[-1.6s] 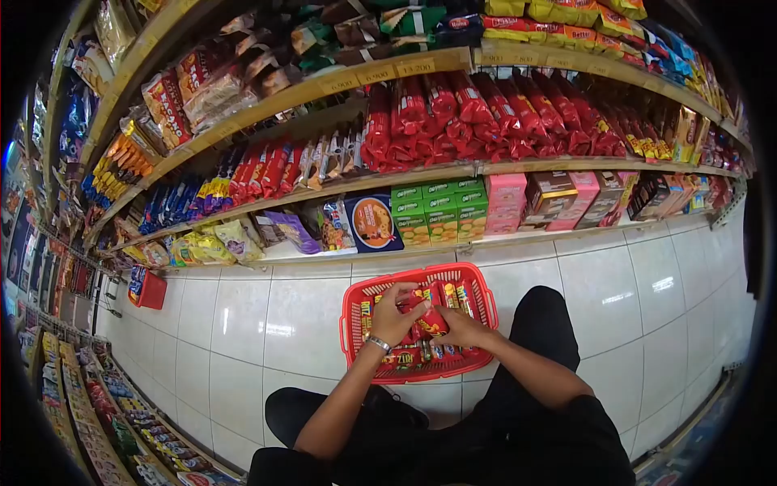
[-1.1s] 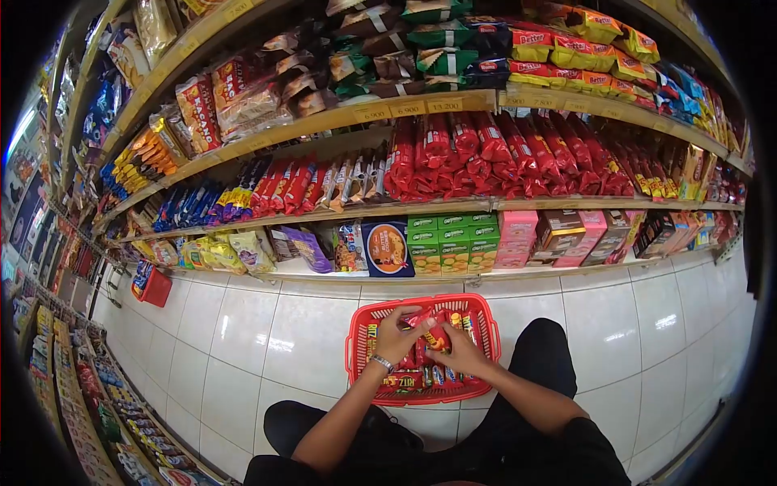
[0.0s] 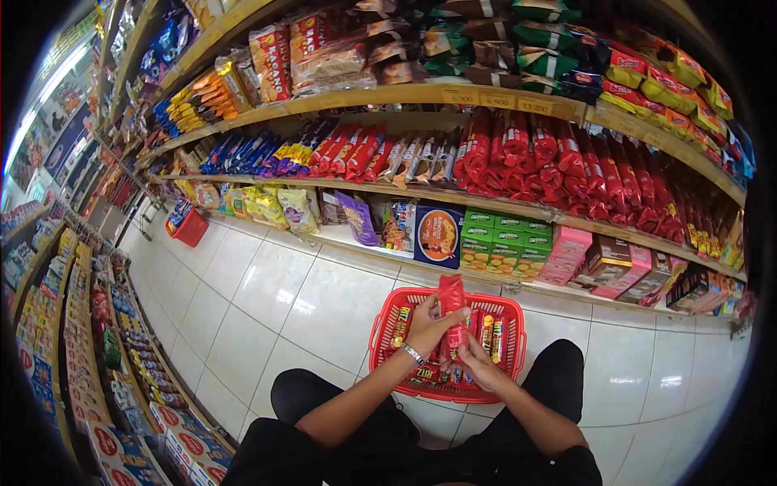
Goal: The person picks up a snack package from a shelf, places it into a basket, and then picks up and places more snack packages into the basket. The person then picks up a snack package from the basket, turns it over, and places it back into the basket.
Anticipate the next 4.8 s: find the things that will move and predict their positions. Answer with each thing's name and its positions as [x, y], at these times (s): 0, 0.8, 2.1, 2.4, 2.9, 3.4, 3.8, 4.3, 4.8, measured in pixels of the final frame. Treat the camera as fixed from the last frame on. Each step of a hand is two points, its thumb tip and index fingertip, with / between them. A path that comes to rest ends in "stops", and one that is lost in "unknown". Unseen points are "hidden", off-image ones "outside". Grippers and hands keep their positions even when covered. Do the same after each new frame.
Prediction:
red Ritz cracker pack: [453, 313] [457, 308] [486, 311] [482, 309] [481, 300] [663, 206] [663, 181] [691, 197] [676, 198]
left hand: [464, 311]/[456, 296] [459, 311]/[450, 288] [465, 310]/[467, 305] [463, 311]/[464, 304] [454, 309]/[451, 300] [453, 318]/[452, 307] [456, 330]/[457, 319] [454, 338]/[454, 327] [454, 341]/[453, 330]
right hand: [459, 347]/[450, 337] [478, 330]/[452, 341] [475, 344]/[489, 320] [472, 344]/[489, 319] [476, 337]/[486, 316] [645, 238]/[649, 234] [660, 197]/[673, 200] [689, 195]/[700, 206] [680, 202]/[682, 215]

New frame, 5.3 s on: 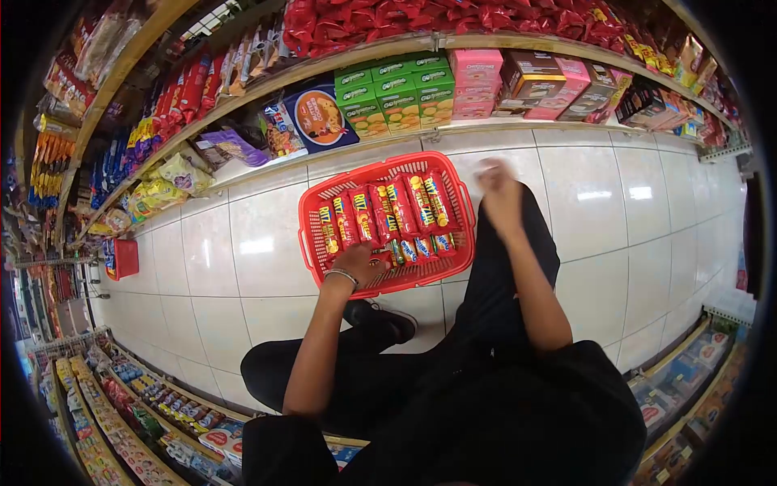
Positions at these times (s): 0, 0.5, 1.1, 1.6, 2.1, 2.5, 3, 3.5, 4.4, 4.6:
red Ritz cracker pack: [376, 259] [369, 266] [359, 257] [376, 189] [377, 207] [403, 199] [395, 207] [402, 218] [365, 187] [374, 183]
left hand: [387, 266]/[372, 250] [351, 255]/[344, 246] [355, 257]/[335, 227] [361, 224]/[344, 200] [374, 208]/[355, 177] [375, 193]/[364, 184] [356, 188]/[354, 193] [407, 204]/[395, 176] [377, 192]/[341, 175] [393, 191]/[361, 173]
right hand: [481, 174]/[481, 166] [389, 277]/[394, 255] [378, 238]/[379, 221] [412, 162]/[403, 152] [393, 249]/[374, 219] [405, 225]/[402, 177] [396, 234]/[396, 186] [404, 256]/[391, 248] [384, 243]/[385, 205] [387, 237]/[390, 209]

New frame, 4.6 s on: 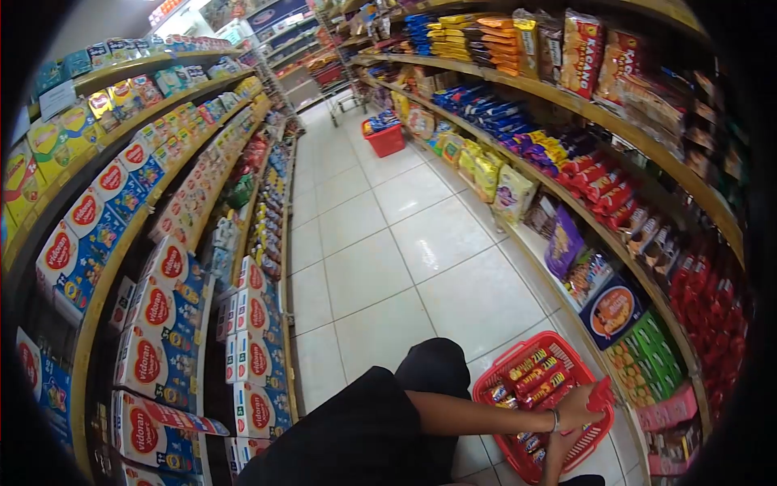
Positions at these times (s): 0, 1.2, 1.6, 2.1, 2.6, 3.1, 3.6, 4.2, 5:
red Ritz cracker pack: [599, 397] [584, 407] [616, 415] [595, 435] [612, 431] [616, 428] hidden hidden hidden
left hand: [598, 414]/[600, 382] [601, 406]/[600, 409] [623, 397]/[617, 416] [590, 427]/[591, 432] [612, 411]/[609, 420] [607, 416]/[613, 416] [598, 405]/[607, 398] [554, 406]/[585, 398] [555, 396]/[586, 380]
right hand: [552, 422]/[572, 412] [564, 407]/[571, 418] [597, 435]/[619, 432] [574, 460]/[587, 464] [621, 442]/[621, 451] [623, 435]/[633, 437] unknown

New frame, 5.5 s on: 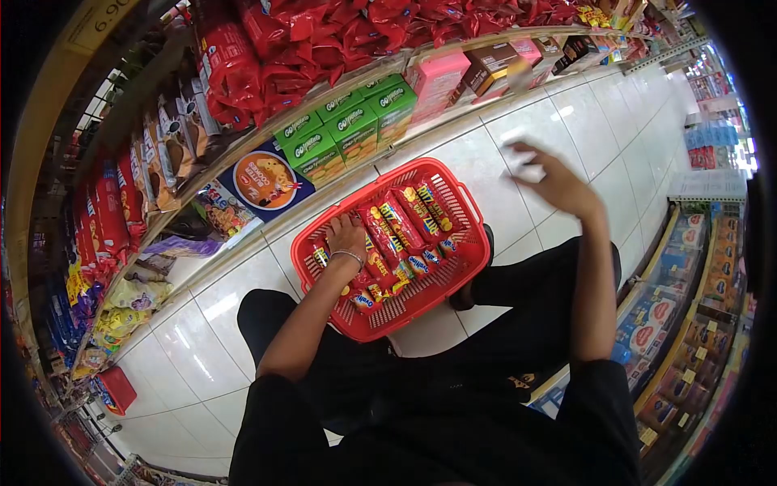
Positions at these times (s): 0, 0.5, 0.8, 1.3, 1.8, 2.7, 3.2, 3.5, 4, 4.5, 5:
red Ritz cracker pack: hidden hidden [355, 241] [366, 246] [395, 245] [388, 248] [381, 262] [389, 245] [391, 212] [387, 203] [387, 205]
left hand: [366, 255]/[352, 223] [366, 246]/[363, 224] [349, 222]/[352, 217] [370, 255]/[352, 218] [390, 246]/[376, 219] [384, 217]/[381, 215] [377, 232]/[380, 222] [388, 222]/[394, 223] [393, 224]/[391, 206] [388, 220]/[387, 205] [392, 222]/[384, 196]
right hand: [508, 178]/[509, 147] [448, 276]/[441, 257] [444, 266]/[437, 245] [441, 280]/[431, 255] [410, 292]/[415, 250] [398, 286]/[400, 257] [384, 303]/[380, 297] [394, 290]/[404, 263] [404, 256]/[412, 215] [394, 246]/[405, 209] [402, 246]/[411, 204]

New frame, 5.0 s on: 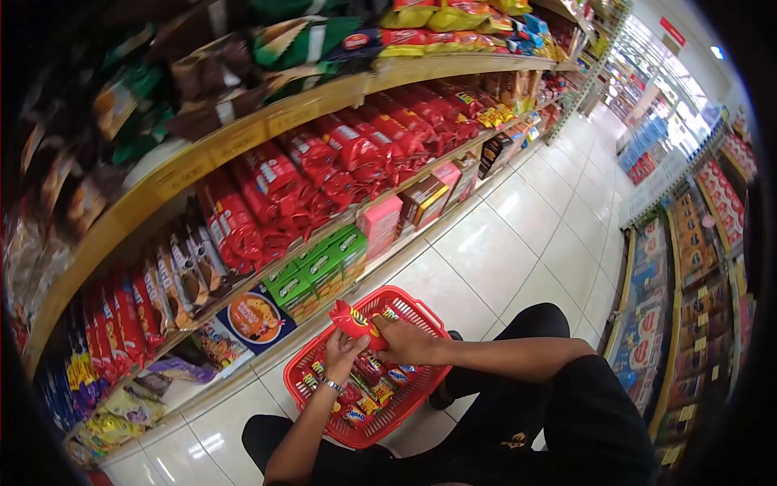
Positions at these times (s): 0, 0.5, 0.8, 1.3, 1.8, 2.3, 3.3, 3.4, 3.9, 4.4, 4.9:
red Ritz cracker pack: [358, 326] [363, 324] [363, 313] [365, 349] hidden hidden [529, 127] [511, 97] [458, 113] [463, 108] [457, 110]
left hand: [365, 339]/[354, 321] [372, 334]/[354, 319] [357, 330]/[358, 324] [354, 364]/[351, 364] unknown
right hand: [376, 354]/[376, 321] [384, 354]/[380, 315] [379, 345]/[379, 302] [381, 386]/[366, 346] unknown

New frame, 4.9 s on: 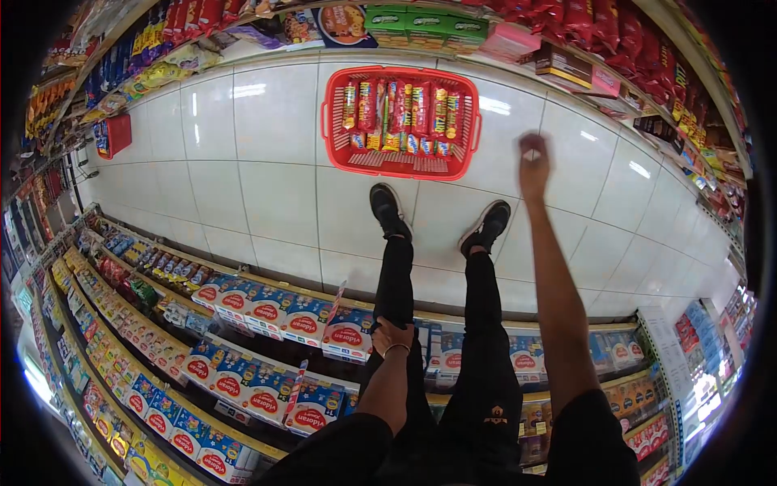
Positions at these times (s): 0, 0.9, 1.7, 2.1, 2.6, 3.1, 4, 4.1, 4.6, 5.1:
red Ritz cheese cracker pack: [365, 104] [365, 104] [374, 137] [364, 129] [376, 126] [492, 284] outside outside [630, 304] hidden
left hand: [406, 325]/[382, 322] [394, 323]/[374, 323] [401, 323]/[381, 323] [403, 322]/[383, 322] [404, 322]/[382, 323] [425, 323]/[403, 313] outside outside unknown
right hand: [523, 145]/[526, 138] [361, 141]/[365, 135] [393, 176]/[395, 151] [369, 152]/[367, 126] [377, 134]/[391, 119] [497, 304]/[490, 300] outside outside [608, 348]/[616, 343] [599, 352]/[605, 350]

